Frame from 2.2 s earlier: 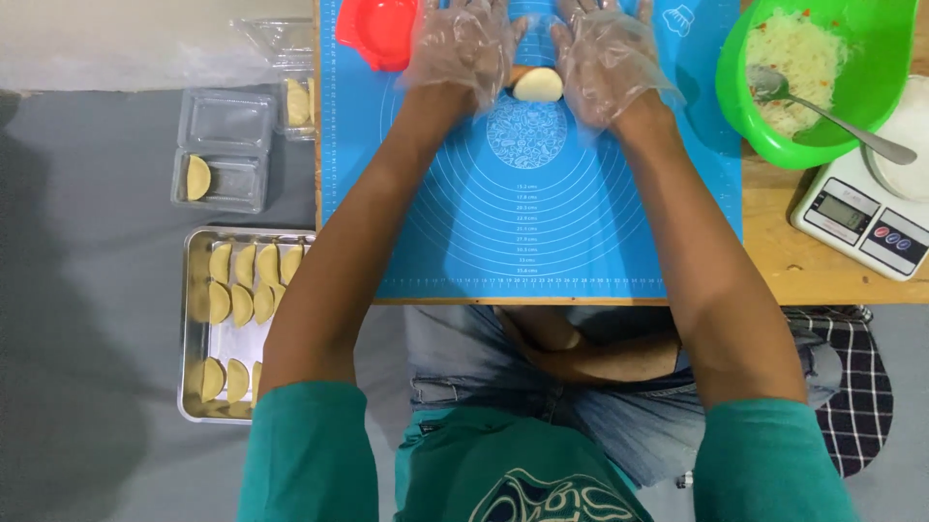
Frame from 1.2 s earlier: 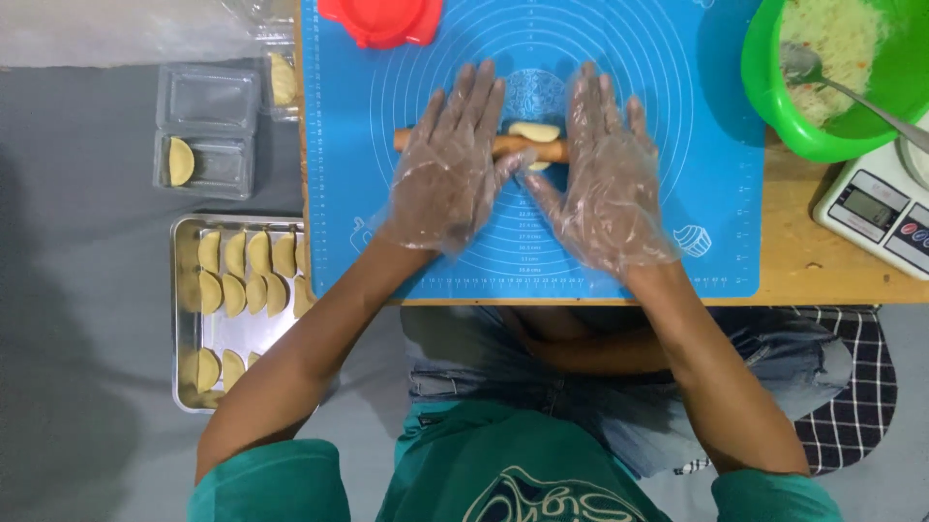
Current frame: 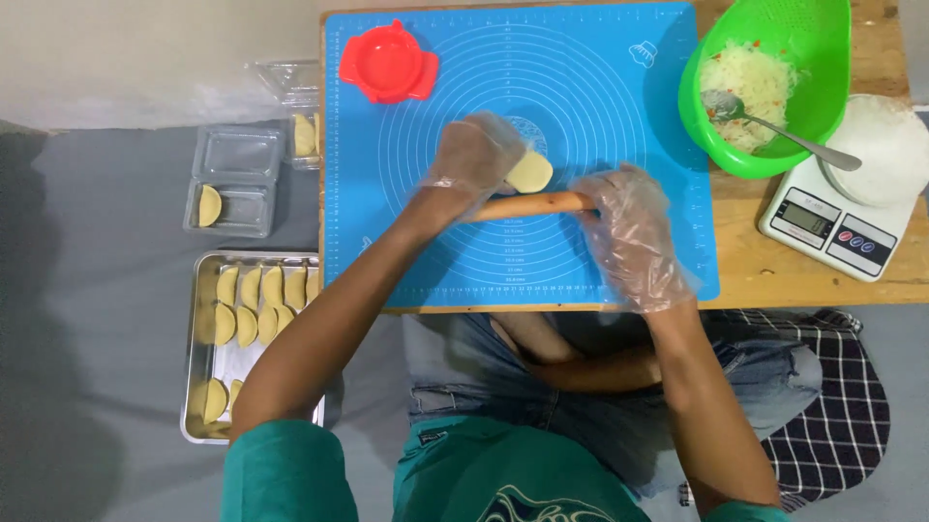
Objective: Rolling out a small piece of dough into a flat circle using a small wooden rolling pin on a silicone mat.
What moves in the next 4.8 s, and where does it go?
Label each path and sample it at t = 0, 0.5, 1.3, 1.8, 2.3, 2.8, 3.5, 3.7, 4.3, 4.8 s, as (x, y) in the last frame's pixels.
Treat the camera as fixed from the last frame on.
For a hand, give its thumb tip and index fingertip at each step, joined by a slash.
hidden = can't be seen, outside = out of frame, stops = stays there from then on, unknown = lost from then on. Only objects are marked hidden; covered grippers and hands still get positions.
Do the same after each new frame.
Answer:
small wooden rolling pin: (543, 203) (525, 182) (512, 177) (506, 206) (504, 217) (508, 197) (505, 157) (505, 147) (502, 185) (499, 209)
flat round piece of dough: (527, 173) (504, 188) stops
left hand: (507, 176)/(496, 156) (509, 145)/(493, 142) (501, 150)/(483, 98) (510, 210)/(473, 143) (496, 232)/(481, 180) (505, 177)/(472, 124) (499, 100)/(472, 54) unknown
right hand: (571, 212)/(573, 188) (547, 193)/(530, 178) (533, 160)/(523, 118) (529, 221)/(537, 159) (531, 223)/(535, 200) (526, 185)/(535, 127) (525, 108)/(527, 64) (520, 102)/(524, 57) (507, 197)/(521, 134) (504, 248)/(537, 175)

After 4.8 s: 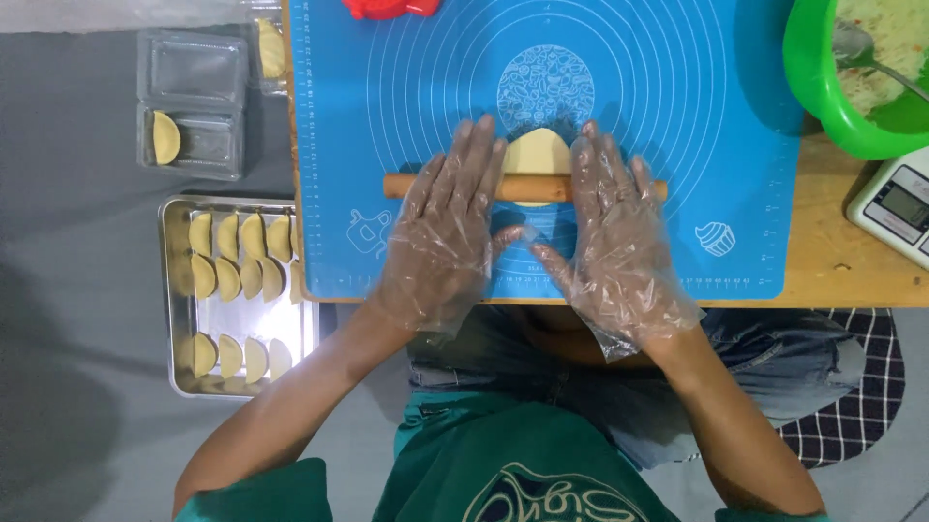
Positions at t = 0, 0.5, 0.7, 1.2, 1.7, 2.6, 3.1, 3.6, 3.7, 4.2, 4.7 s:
small wooden rolling pin: (525, 187) (523, 234) (534, 256) (578, 232) (583, 150) (589, 197) (587, 229) (586, 198) (589, 180) (592, 135) (590, 178)
flat round piece of dough: (536, 167) (536, 167) (542, 182) (579, 168) (566, 173) (562, 197) (564, 232) (558, 196) (559, 177) (567, 132) (563, 183)
left hand: (530, 219)/(504, 137) (529, 222)/(520, 165) (572, 193)/(578, 135) (558, 129)/(578, 135) (592, 93)/(562, 37) (555, 214)/(536, 124) (549, 281)/(538, 192) (552, 220)/(531, 128) (555, 197)/(532, 107) (572, 99)/(560, 27) (592, 179)/(580, 174)
right hand: (528, 238)/(580, 145) (554, 262)/(560, 205) (557, 272)/(539, 242) (626, 240)/(606, 219) (614, 149)/(607, 130) (618, 224)/(598, 184) (621, 278)/(596, 237) (624, 230)/(601, 189) (620, 212)/(595, 172) (630, 161)/(616, 111) (618, 203)/(612, 169)

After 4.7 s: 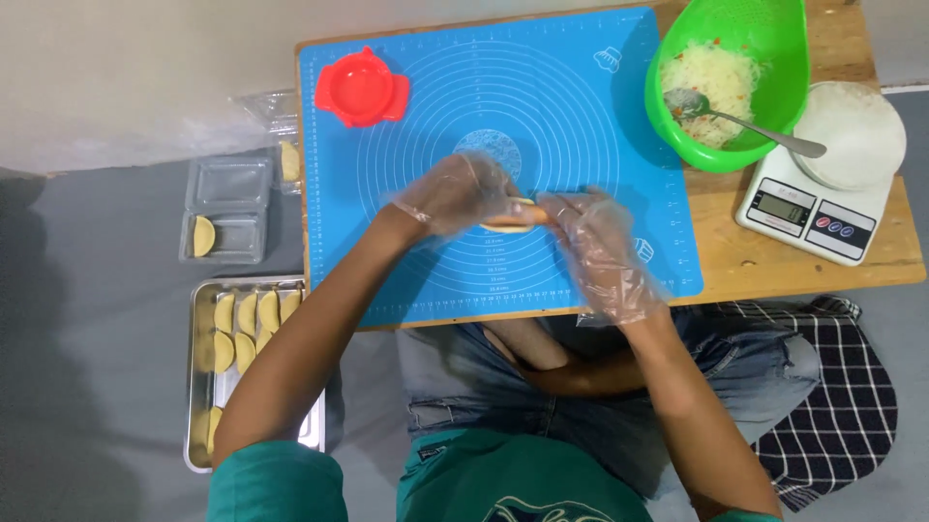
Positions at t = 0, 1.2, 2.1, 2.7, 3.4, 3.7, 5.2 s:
small wooden rolling pin: (530, 215) (525, 174) (526, 219) (526, 201) (525, 161) (530, 197) (537, 176)
flat round piece of dough: (507, 218) (509, 190) (508, 221) (505, 197) (505, 161) (509, 197) (516, 191)
left hand: (525, 211)/(521, 212) (501, 151)/(487, 101) (505, 252)/(481, 181) (496, 205)/(473, 149) (492, 129)/(483, 82) (498, 175)/(499, 147) (516, 141)/(501, 91)
right hand: (557, 232)/(543, 205) (538, 175)/(533, 137) (551, 253)/(543, 209) (558, 216)/(534, 171) (544, 161)/(542, 126) (549, 212)/(541, 172) (558, 173)/(555, 138)

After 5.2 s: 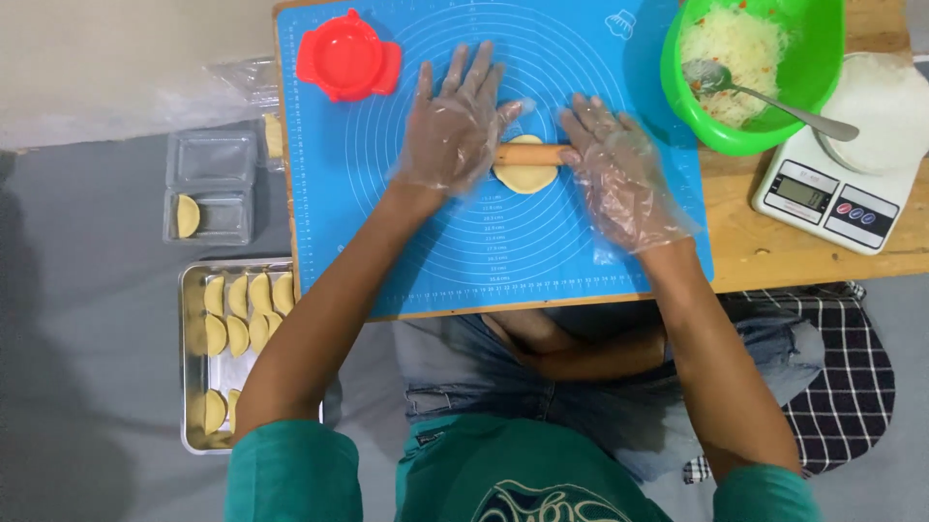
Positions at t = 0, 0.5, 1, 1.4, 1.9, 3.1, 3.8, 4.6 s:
small wooden rolling pin: (543, 154) (542, 186) (543, 211) (543, 217) (537, 189) (530, 124) (567, 119) (568, 139)
flat round piece of dough: (525, 165) (525, 165) (525, 165) (525, 165) (525, 165) (525, 165) (524, 190) (501, 170)
left hand: (522, 115)/(505, 58) (524, 176)/(491, 105) (519, 230)/(492, 150) (508, 223)/(490, 165) (510, 159)/(477, 105) (520, 131)/(477, 149) (519, 186)/(506, 179) (475, 102)/(472, 92)
right hand: (567, 150)/(563, 111) (579, 212)/(563, 166) (577, 243)/(578, 197) (573, 226)/(551, 200) (543, 164)/(571, 107) (536, 99)/(544, 111) (604, 166)/(601, 140) (590, 169)/(588, 146)

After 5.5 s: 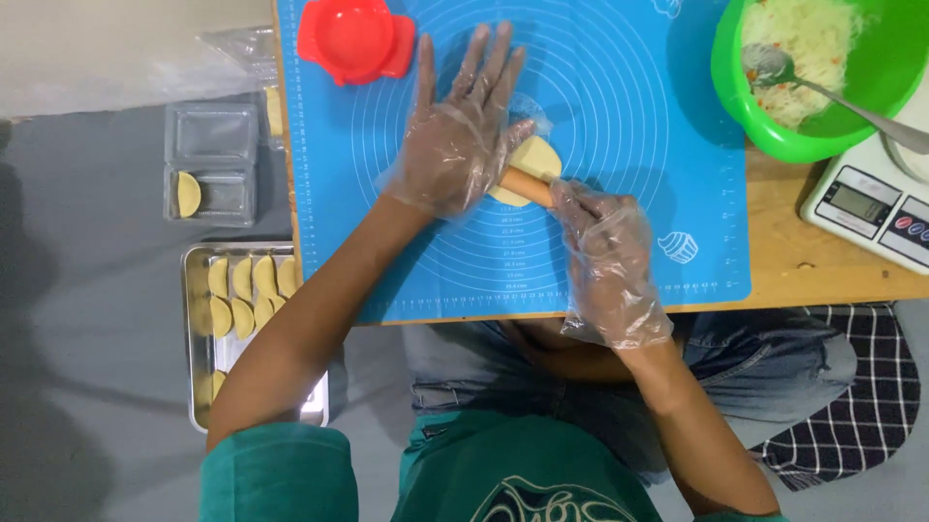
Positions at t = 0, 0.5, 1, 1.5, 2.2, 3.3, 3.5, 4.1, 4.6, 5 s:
small wooden rolling pin: (528, 187) (526, 212) (518, 221) (539, 172) (567, 125) (604, 69) (577, 101) (526, 152) (529, 176) (528, 199)
left hand: (535, 125)/(526, 47) (517, 151)/(502, 83) (493, 169)/(481, 116) (535, 111)/(524, 35) (595, 29)/outside (540, 132)/(540, 125) (520, 115)/(510, 110) (514, 97)/(499, 42) (507, 147)/(488, 75) (504, 183)/(478, 115)
right hand: (569, 212)/(558, 190) (561, 242)/(552, 223) (546, 242)/(529, 232) (557, 165)/(597, 124) (588, 99)/(617, 109) (634, 144)/(649, 125) (613, 149)/(628, 124) (558, 157)/(552, 133) (566, 176)/(565, 163) (566, 208)/(568, 200)

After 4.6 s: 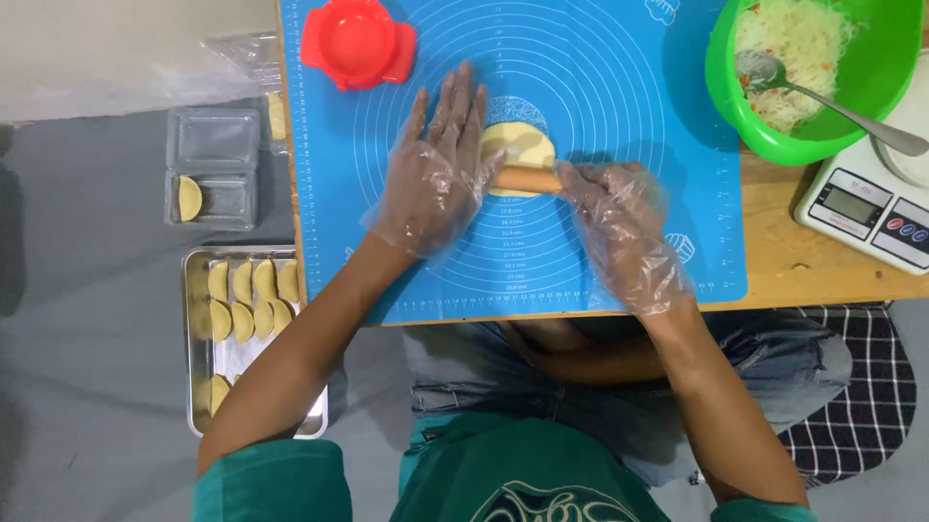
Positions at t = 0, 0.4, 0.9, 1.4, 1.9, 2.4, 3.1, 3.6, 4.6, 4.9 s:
small wooden rolling pin: (525, 178) (525, 201) (526, 175) (525, 140) (530, 106) (520, 85) (526, 88) (520, 101) (524, 193) (518, 214)
left hand: (504, 149)/(485, 80) (501, 185)/(476, 119) (493, 148)/(462, 93) (509, 76)/(477, 11) (518, 18)/outside (506, 127)/(474, 113) (489, 139)/(489, 123) (461, 72)/(455, 61) (505, 145)/(488, 78) (489, 175)/(475, 115)
right hand: (562, 177)/(560, 164) (562, 209)/(564, 201) (554, 183)/(563, 158) (544, 93)/(572, 28) (549, 43)/outside (559, 41)/(568, 45) (536, 150)/(536, 132) (551, 98)/(548, 107) (556, 198)/(558, 202) (558, 228)/(544, 214)

